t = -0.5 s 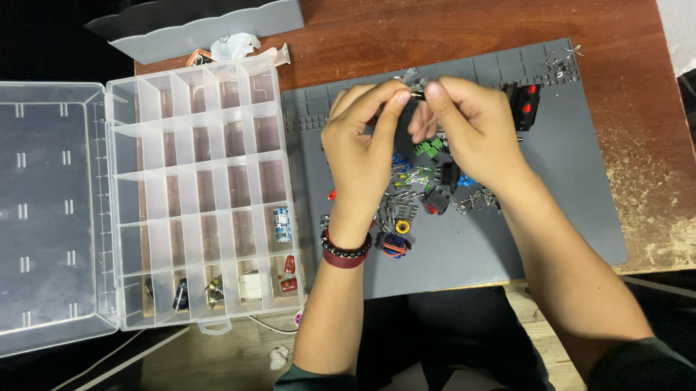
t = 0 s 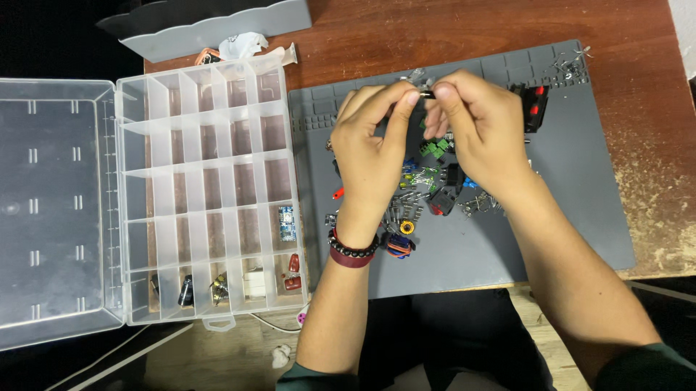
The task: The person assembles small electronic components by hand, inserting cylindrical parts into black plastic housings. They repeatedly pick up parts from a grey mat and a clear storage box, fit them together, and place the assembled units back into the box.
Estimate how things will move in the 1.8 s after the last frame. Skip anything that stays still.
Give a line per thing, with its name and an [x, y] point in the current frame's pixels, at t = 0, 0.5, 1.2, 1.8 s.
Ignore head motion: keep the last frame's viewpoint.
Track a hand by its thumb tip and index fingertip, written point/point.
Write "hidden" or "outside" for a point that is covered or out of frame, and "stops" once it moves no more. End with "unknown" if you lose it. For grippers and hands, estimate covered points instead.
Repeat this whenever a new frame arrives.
small black cylindrical connector with metal tip: [427, 95] [431, 89] [245, 261] [147, 295]
left hand: [411, 94]/[415, 92] [413, 95]/[418, 91] [236, 285]/[222, 277] [141, 302]/[122, 304]
right hand: [441, 83]/[433, 111] [449, 77]/[435, 122] [438, 81]/[436, 76] [432, 90]/[434, 89]

